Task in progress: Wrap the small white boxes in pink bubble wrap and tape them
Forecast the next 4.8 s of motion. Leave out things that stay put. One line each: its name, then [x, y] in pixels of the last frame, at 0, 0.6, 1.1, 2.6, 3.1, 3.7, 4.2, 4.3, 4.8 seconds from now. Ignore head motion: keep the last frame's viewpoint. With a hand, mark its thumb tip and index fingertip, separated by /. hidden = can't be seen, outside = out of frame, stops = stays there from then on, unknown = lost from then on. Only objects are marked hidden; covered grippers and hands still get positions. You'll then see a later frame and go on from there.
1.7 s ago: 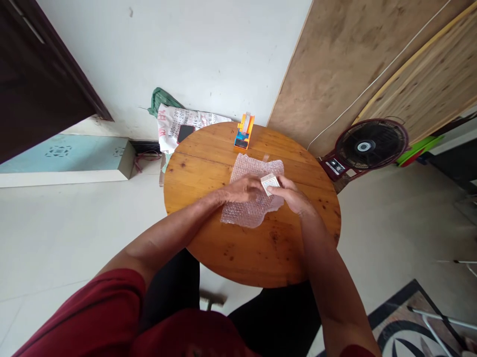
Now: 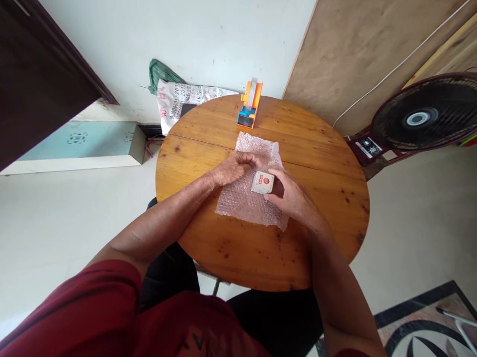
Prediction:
pink bubble wrap sheet: [252, 184] [253, 184] [253, 181] [256, 186] [258, 184] [257, 183] [262, 184] [261, 184] [265, 173]
left hand: [250, 171]/[260, 169] [249, 173]/[262, 172] [248, 174]/[262, 173] [262, 184]/[268, 176] [260, 189]/[270, 179] [261, 185]/[269, 170] [250, 226]/[252, 211] [248, 227]/[249, 216] [258, 191]/[258, 192]
right hand: [268, 194]/[264, 172] [270, 193]/[265, 174] [272, 193]/[266, 169] [282, 184]/[273, 169] [282, 184]/[274, 169] [283, 182]/[275, 167] [285, 180]/[275, 169] [284, 179]/[275, 168] [283, 175]/[274, 168]

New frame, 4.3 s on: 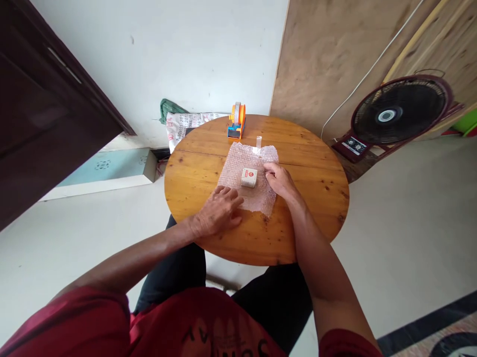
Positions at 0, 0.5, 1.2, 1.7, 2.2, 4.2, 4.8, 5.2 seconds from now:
pink bubble wrap sheet: [248, 180] [250, 171] stops
left hand: [238, 215]/[239, 206] [243, 183]/[244, 185] [252, 177]/[245, 176] [251, 180]/[246, 180] [248, 179]/[246, 180] unknown
right hand: [268, 176]/[260, 168] [266, 172]/[258, 167] [259, 173]/[259, 175] [261, 179]/[262, 181] [254, 179]/[255, 173] [254, 180]/[249, 183] stops

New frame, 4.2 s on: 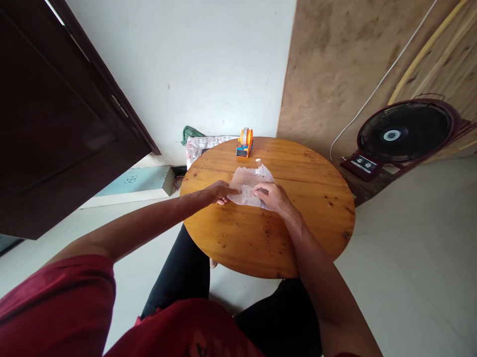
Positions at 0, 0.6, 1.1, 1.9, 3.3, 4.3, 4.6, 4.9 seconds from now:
pink bubble wrap sheet: [250, 185] [250, 185] [253, 184] [259, 186] stops
right hand: [256, 193]/[252, 195] [255, 192]/[252, 194] [255, 191]/[251, 193] [254, 192]/[252, 189] [263, 194]/[268, 200] [263, 181]/[267, 188] unknown

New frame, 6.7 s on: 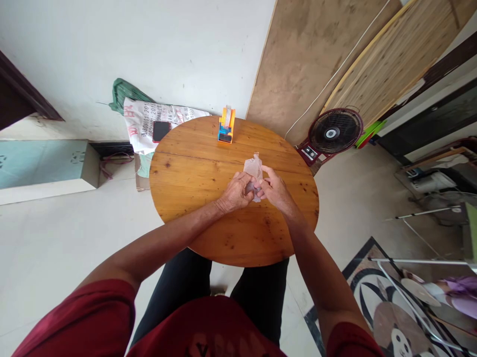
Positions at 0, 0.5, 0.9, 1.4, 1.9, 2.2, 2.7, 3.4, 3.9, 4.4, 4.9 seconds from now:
right hand: [261, 183]/[258, 167] [261, 189]/[257, 168] [262, 188]/[257, 170] [262, 180]/[257, 176] [256, 177]/[252, 178] [260, 171]/[261, 166] [254, 166]/[255, 166] [254, 164]/[256, 166] [255, 159]/[254, 160] stops

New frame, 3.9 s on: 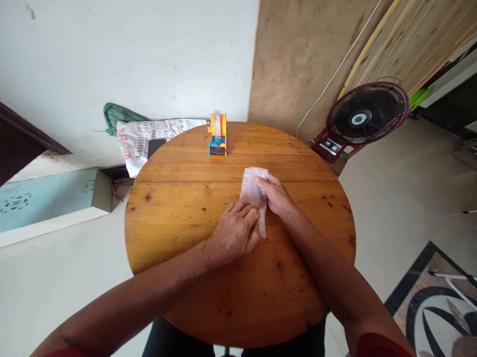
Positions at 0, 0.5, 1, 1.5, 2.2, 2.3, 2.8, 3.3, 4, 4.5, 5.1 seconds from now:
pink bubble wrap sheet: [254, 195] [254, 195] [253, 194] [252, 199] [251, 215] [251, 216] [254, 224] [253, 234] [250, 226] [252, 219] [249, 205]
left hand: [255, 224]/[259, 223] [254, 224]/[261, 216] [256, 223]/[263, 214] [251, 222]/[256, 210] [251, 220]/[237, 195] [251, 220]/[239, 195] [246, 223]/[243, 197] unknown
right hand: [253, 177]/[254, 175] [254, 176]/[253, 175] [252, 177]/[252, 176] [250, 186]/[252, 182] [257, 214]/[257, 207] [257, 216]/[256, 209] [259, 232]/[251, 226] [261, 238]/[249, 235] [254, 257]/[245, 232] [259, 239]/[257, 204] [257, 204]/[256, 182]

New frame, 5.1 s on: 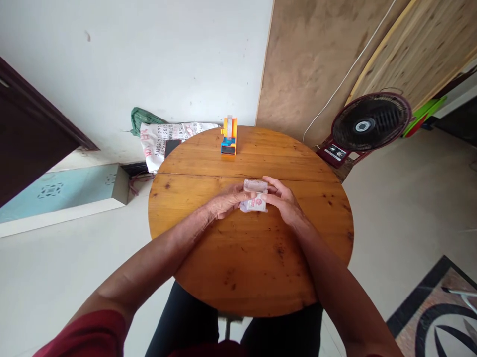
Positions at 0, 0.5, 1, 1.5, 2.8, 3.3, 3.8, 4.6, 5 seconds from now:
small white box with red logo: [256, 202] [256, 204] [256, 203] [256, 204] [261, 211] [258, 204] [254, 202] [257, 198] [257, 198]
pink bubble wrap sheet: [255, 196] [256, 198] [256, 197] [256, 199] [261, 208] [257, 202] [252, 200] stops
left hand: [260, 195]/[265, 189] [262, 198]/[265, 190] [262, 196]/[266, 188] [262, 196]/[265, 188] [270, 208]/[270, 198] [266, 197]/[265, 191] [261, 189]/[262, 189] [258, 185]/[261, 188] [254, 187]/[252, 180]
right hand: [261, 195]/[261, 177] [261, 197]/[262, 180] [263, 197]/[264, 180] [265, 198]/[268, 178] [274, 194]/[271, 197] [268, 198]/[262, 203] [262, 207]/[255, 203] [257, 206]/[262, 182] [259, 205]/[261, 185]

